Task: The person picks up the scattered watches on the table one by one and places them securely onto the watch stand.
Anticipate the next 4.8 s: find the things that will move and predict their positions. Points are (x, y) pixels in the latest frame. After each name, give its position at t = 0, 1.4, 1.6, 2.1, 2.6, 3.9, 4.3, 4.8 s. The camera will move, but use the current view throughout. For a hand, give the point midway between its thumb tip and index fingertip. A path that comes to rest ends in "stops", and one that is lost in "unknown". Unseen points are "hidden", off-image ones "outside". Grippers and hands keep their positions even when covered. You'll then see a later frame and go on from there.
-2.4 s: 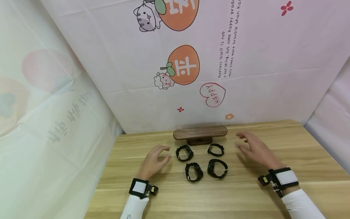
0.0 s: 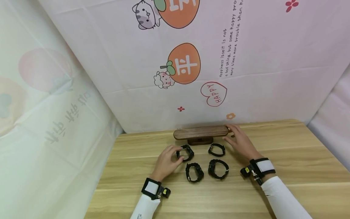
black digital watch: (185, 153) (186, 152) (188, 152) (188, 152) (188, 152) (185, 151) (181, 151) (179, 150)
left hand: (186, 153) (192, 149) (192, 150) (193, 150) (192, 151) (190, 150) (186, 149) (183, 149)

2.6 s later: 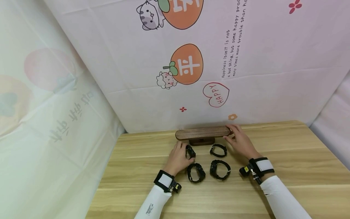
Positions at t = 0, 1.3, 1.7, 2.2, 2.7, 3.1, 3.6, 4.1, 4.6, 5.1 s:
black digital watch: (190, 152) (187, 151) (183, 151) (180, 150) (178, 149) (176, 148) (175, 146) (173, 146) (172, 144) (171, 142)
left hand: (194, 151) (192, 150) (188, 149) (185, 149) (184, 149) (181, 147) (179, 146) (178, 146) (178, 144) (176, 142)

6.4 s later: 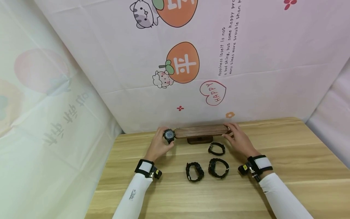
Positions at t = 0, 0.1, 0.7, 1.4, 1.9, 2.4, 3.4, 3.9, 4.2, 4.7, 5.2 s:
black digital watch: (169, 135) (169, 135) (172, 134) (175, 133) (176, 133) (178, 134) (179, 133) (181, 133) (182, 133) stops
left hand: (174, 136) (175, 136) (177, 134) (180, 134) (181, 134) (182, 134) (184, 134) (185, 133) (186, 134) stops

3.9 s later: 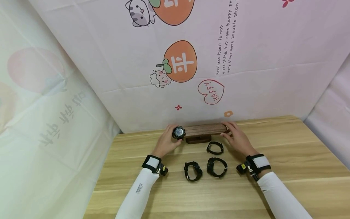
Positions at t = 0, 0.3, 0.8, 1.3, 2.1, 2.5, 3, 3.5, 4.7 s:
black digital watch: (179, 133) (180, 132) (182, 132) (182, 132) (185, 131) (186, 131) (188, 132) (189, 131) (191, 131)
left hand: (183, 133) (184, 133) (186, 133) (187, 132) (189, 132) (190, 132) (192, 132) (193, 132) (195, 131)

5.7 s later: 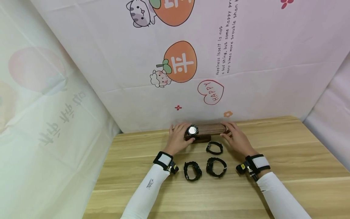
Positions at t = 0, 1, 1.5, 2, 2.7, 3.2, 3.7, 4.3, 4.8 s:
left hand: (196, 131) (196, 131) (191, 134) (194, 145) (200, 161) (203, 168) (202, 171) (202, 170) (200, 169)

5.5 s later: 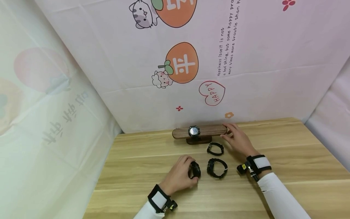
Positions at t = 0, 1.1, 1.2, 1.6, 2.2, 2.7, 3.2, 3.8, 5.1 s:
black watch with dark dial: (195, 170) (192, 162) (192, 161) (189, 159) (183, 157) (180, 155) (175, 153) (172, 150) (167, 146)
left hand: (199, 169) (196, 161) (195, 161) (193, 160) (188, 157) (184, 155) (180, 153) (177, 151) (173, 146)

